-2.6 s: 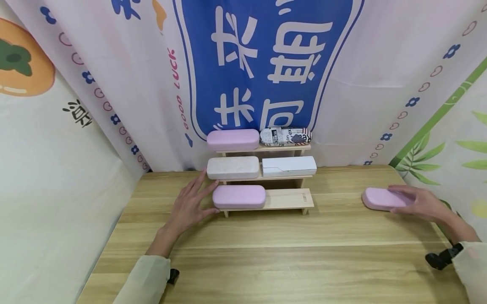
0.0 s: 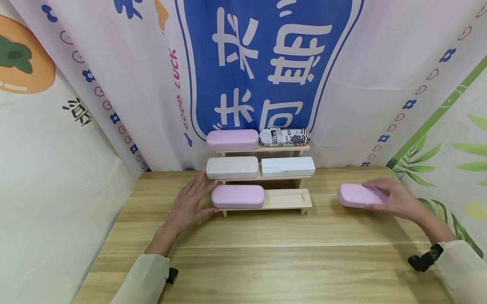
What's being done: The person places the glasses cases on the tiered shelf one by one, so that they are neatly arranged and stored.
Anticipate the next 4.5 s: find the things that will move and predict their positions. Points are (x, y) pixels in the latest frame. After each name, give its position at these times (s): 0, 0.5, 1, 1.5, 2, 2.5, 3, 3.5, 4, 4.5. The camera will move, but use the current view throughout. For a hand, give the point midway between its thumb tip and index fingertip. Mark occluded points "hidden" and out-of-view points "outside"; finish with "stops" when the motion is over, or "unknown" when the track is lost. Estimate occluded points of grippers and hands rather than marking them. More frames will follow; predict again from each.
pink glasses case: (364, 196) (354, 196) (344, 197) (330, 200) (320, 200) (311, 198) (301, 197) (295, 196) stops
right hand: (356, 196) (348, 196) (339, 199) (325, 200) (314, 200) (305, 199) (296, 198) (290, 196) stops

